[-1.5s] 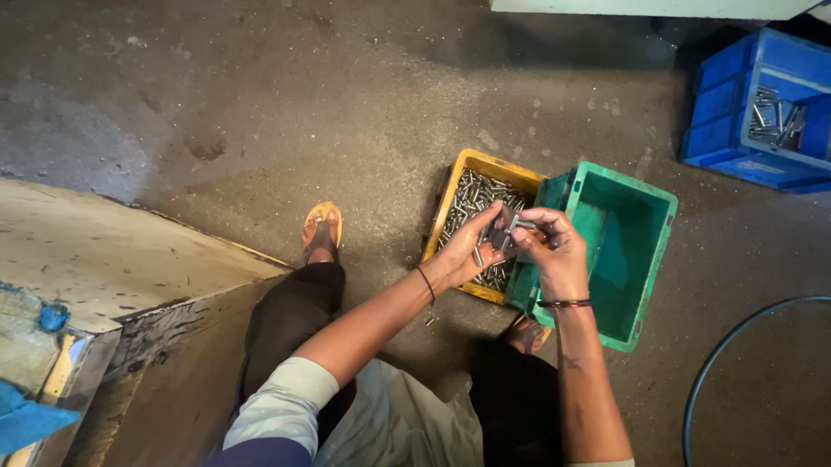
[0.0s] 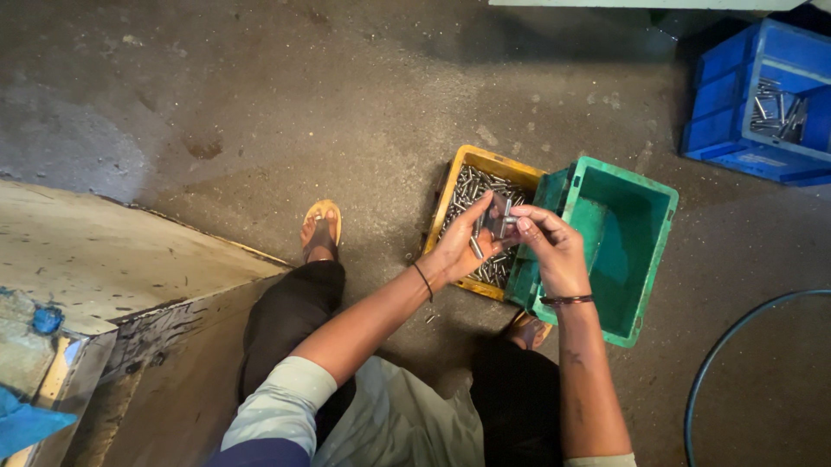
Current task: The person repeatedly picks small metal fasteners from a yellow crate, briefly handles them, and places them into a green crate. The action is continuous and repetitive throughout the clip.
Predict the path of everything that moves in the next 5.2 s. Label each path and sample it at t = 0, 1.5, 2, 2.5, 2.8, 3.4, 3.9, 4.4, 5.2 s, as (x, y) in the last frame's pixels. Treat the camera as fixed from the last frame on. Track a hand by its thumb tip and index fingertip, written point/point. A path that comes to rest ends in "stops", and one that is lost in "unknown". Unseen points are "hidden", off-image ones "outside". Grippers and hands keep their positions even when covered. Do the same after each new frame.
flat slotted metal gauge: (499, 218) (496, 214) (502, 220) (486, 197) (484, 189) (487, 195) (483, 219) (481, 217) (471, 217)
short steel pin: (476, 248) hidden hidden hidden hidden (506, 218) (496, 227) (499, 224) hidden
left hand: (484, 193)/(501, 205) (480, 191)/(502, 201) (488, 199)/(509, 211) (466, 189)/(486, 199) (479, 196)/(499, 195) (461, 186)/(479, 198) (470, 183)/(478, 215) (464, 181)/(473, 213) (454, 196)/(467, 213)
right hand: (522, 223)/(514, 212) (517, 222)/(511, 211) (511, 223)/(506, 216) (484, 230)/(506, 218) (481, 228)/(521, 203) (510, 223)/(513, 212) (503, 229)/(498, 219) (501, 232)/(503, 218) (549, 235)/(559, 219)

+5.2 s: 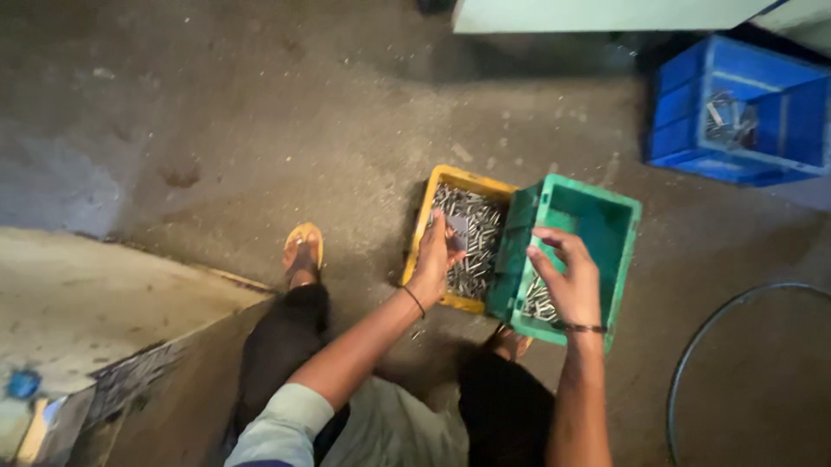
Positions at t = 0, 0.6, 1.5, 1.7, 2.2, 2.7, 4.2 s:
flat slotted metal gauge: (456, 232) (467, 244) (468, 245) (467, 246) (469, 247) (473, 245) (478, 210)
handful of steel pins: hidden (535, 286) (535, 286) (535, 286) (532, 283) (537, 281) (502, 245)
left hand: (438, 213)/(451, 229) (450, 225)/(463, 243) (453, 228)/(462, 243) (453, 228)/(461, 247) (455, 229)/(463, 247) (458, 230)/(466, 249) (462, 220)/(481, 218)
right hand: (532, 251)/(540, 234) (521, 277)/(535, 257) (497, 302)/(519, 278) (498, 291)/(526, 272) (507, 307)/(525, 276) (518, 279)/(526, 268) (531, 234)/(519, 229)

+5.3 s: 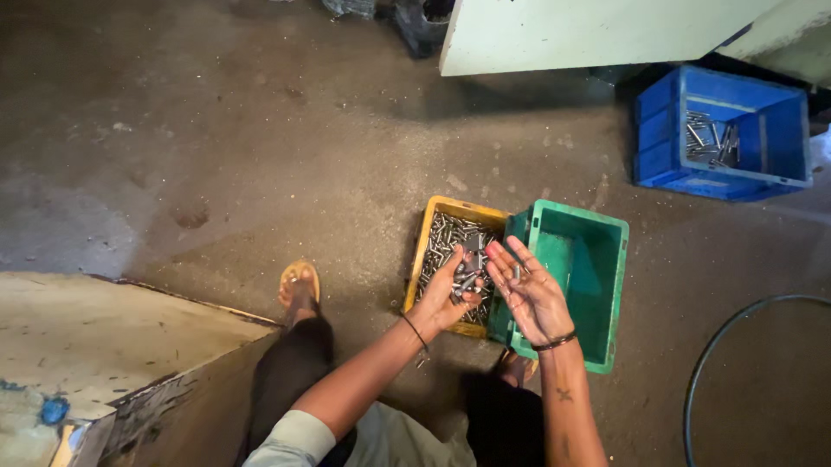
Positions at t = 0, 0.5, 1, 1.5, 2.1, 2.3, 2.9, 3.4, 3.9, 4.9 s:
flat slotted metal gauge: (471, 248) (473, 258) (477, 262) (472, 256) (456, 244) (454, 241) (477, 262) (463, 251) stops
short steel pin: (517, 272) (499, 265) (491, 265) (507, 272) hidden hidden hidden hidden hidden hidden
left hand: (456, 247)/(468, 261) (458, 245)/(472, 262) (459, 242)/(476, 263) (458, 242)/(473, 258) (441, 233)/(457, 253) (439, 233)/(455, 251) (461, 243)/(475, 265) (445, 238)/(459, 256) stops
right hand: (514, 282)/(510, 241) (504, 270)/(497, 257) (498, 270)/(493, 259) (519, 261)/(506, 263) (479, 274)/(479, 271) (495, 269)/(489, 263) (490, 273)/(488, 265) (474, 280)/(484, 276) (495, 267)/(488, 261) (457, 280)/(469, 274)

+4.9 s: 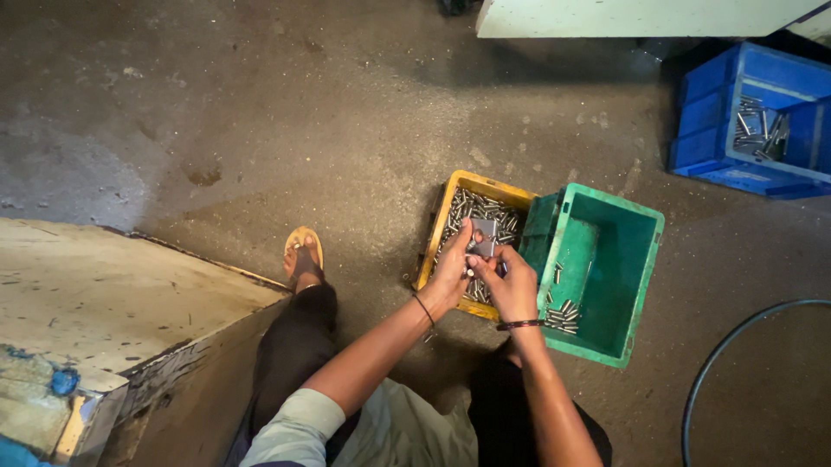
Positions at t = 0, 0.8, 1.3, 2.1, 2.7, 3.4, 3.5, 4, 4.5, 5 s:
right hand: (473, 261)/(484, 256) (514, 251)/(507, 246) (466, 273)/(478, 255) (522, 252)/(514, 243) (506, 251)/(500, 245) (481, 270)/(489, 258) (502, 256)/(508, 249) (503, 254)/(499, 246) (466, 271)/(478, 256) (501, 253)/(493, 242)

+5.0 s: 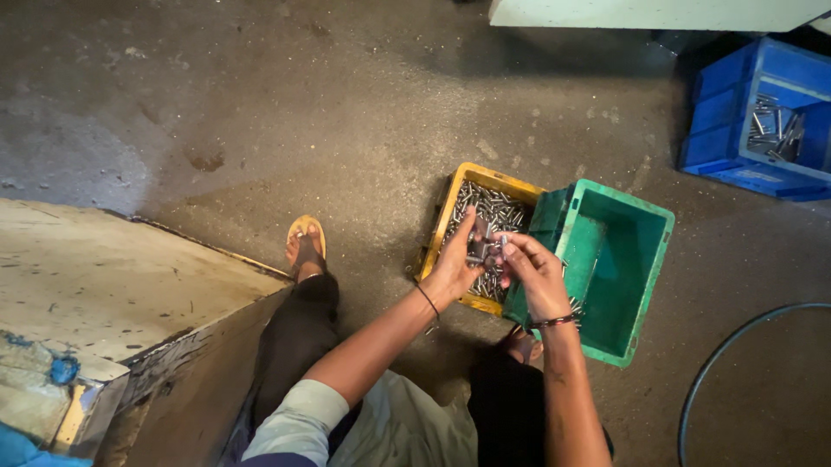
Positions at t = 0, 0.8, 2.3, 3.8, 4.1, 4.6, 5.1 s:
short steel pin: hidden hidden hidden hidden hidden (478, 245) (501, 245)
left hand: (468, 209)/(480, 232) (472, 209)/(481, 238) (457, 205)/(470, 229) (465, 208)/(502, 227) (460, 205)/(497, 219) (459, 206)/(492, 227) (473, 206)/(501, 227)
right hand: (506, 249)/(498, 238) (505, 250)/(497, 244) (491, 258)/(494, 243) (513, 242)/(507, 240) (472, 260)/(484, 251) (491, 252)/(485, 238) (503, 250)/(498, 237)

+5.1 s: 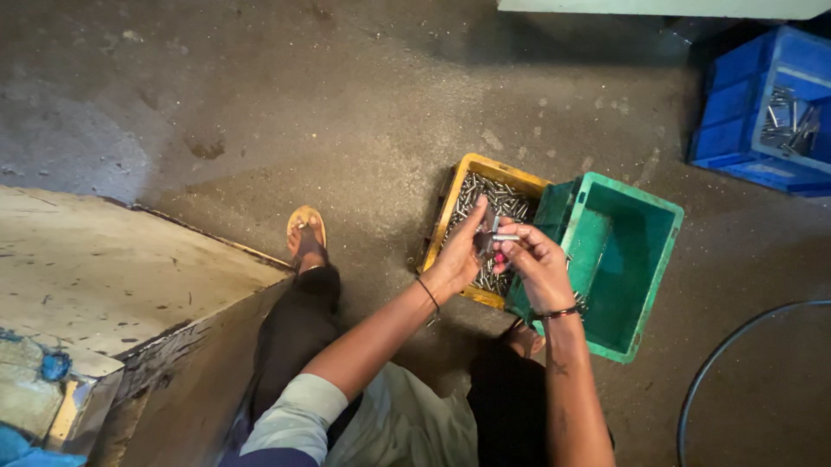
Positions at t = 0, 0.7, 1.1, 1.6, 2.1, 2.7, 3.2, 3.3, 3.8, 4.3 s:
left hand: (477, 198)/(505, 220) (471, 198)/(511, 210) (471, 200)/(513, 217) (484, 202)/(517, 222) (477, 199)/(515, 216) (479, 201)/(514, 219) (482, 206)/(513, 224) (481, 202)/(516, 222) (484, 203)/(521, 213) (476, 198)/(518, 213)

